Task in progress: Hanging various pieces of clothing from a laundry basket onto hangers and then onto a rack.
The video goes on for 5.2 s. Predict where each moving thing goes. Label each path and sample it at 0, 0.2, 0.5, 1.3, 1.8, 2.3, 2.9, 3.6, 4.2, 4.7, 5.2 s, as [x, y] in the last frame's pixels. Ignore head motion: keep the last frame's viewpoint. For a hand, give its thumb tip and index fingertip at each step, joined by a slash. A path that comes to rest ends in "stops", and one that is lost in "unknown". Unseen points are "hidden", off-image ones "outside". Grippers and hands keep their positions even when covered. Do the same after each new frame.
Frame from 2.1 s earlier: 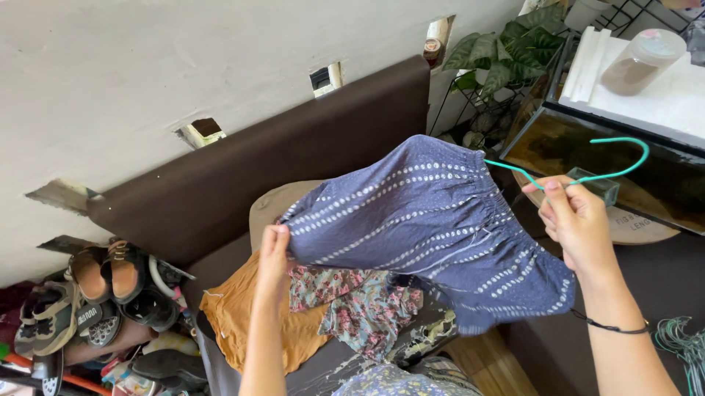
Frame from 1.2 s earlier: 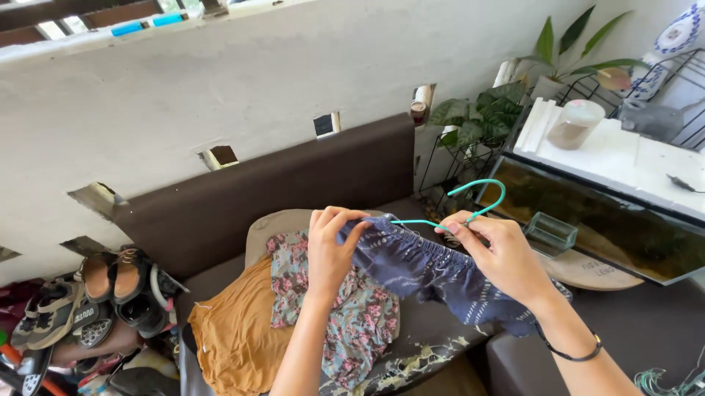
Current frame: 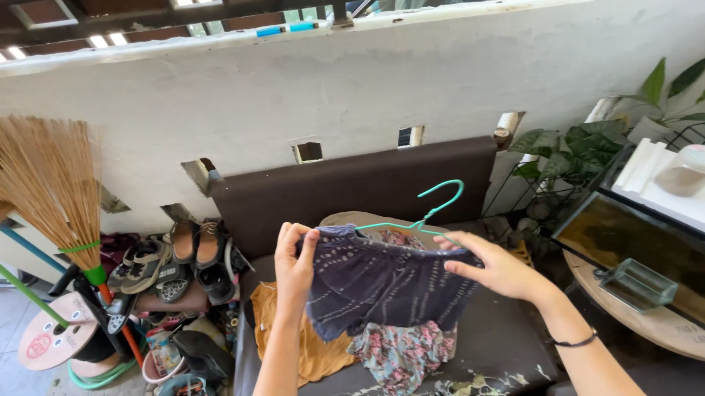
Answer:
navy patterned shorts: [386, 288] [358, 287] [355, 289] [372, 312] [357, 271] [368, 280] [319, 304] [345, 283] [345, 283] [345, 283] hidden
teal hanger: [414, 229] [377, 231] [350, 230] [339, 243] [365, 206] [381, 199] [318, 230] [407, 253] [407, 253] [407, 253] hidden
left hand: [318, 231]/[314, 241] [281, 235]/[279, 247] [260, 240]/[265, 247] [259, 250]/[270, 246] [265, 256]/[276, 253] [269, 258]/[279, 254] [244, 245]/[245, 233] [315, 271]/[317, 263] [422, 310]/[428, 306] outside outside
right hand: [445, 264]/[436, 240] [428, 269]/[418, 257] [407, 257]/[405, 247] [376, 284]/[371, 286] [384, 257]/[380, 255] [401, 249]/[397, 245] [340, 279]/[336, 280] [426, 306]/[426, 300] [486, 374]/[476, 364] outside outside

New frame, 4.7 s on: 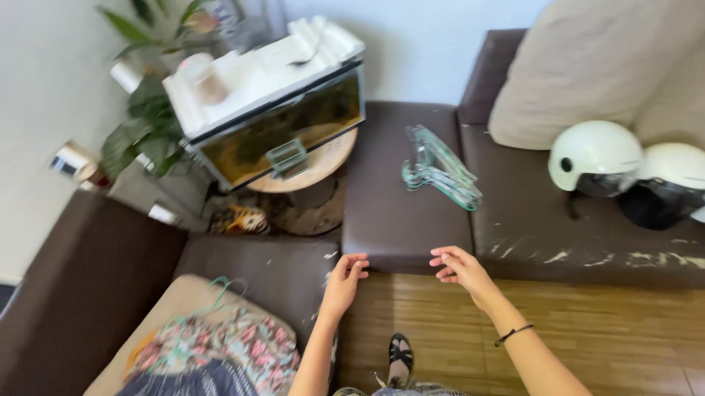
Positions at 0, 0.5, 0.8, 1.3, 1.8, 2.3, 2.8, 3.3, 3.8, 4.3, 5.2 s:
silver wire hanger: hidden hidden hidden hidden hidden [437, 170] [448, 146] [476, 187] [558, 277] outside outside
mustard yellow garment: hidden hidden hidden hidden hidden hidden hidden hidden hidden outside [563, 386]
left hand: [360, 261]/[364, 255] [405, 234]/[406, 223] [407, 226]/[408, 216] [405, 201]/[406, 194] [409, 197]/[408, 192] [404, 198]/[404, 194] [426, 191]/[428, 192] [459, 203]/[467, 202] [526, 286]/[536, 298] outside outside
right hand: [444, 257]/[433, 256] [499, 255]/[488, 252] [487, 252]/[479, 248] [465, 206]/[461, 205] [447, 189]/[445, 188] [442, 186]/[440, 181] [473, 163]/[472, 160] [490, 217]/[489, 212] [594, 307]/[576, 301] outside outside

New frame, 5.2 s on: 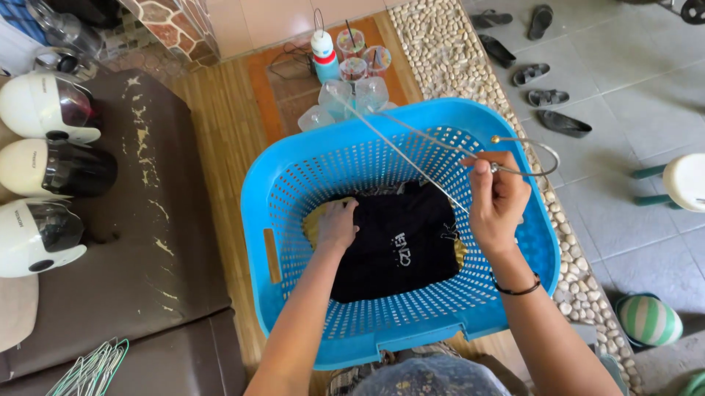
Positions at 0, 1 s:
mustard yellow garment: [315, 223] [398, 224]

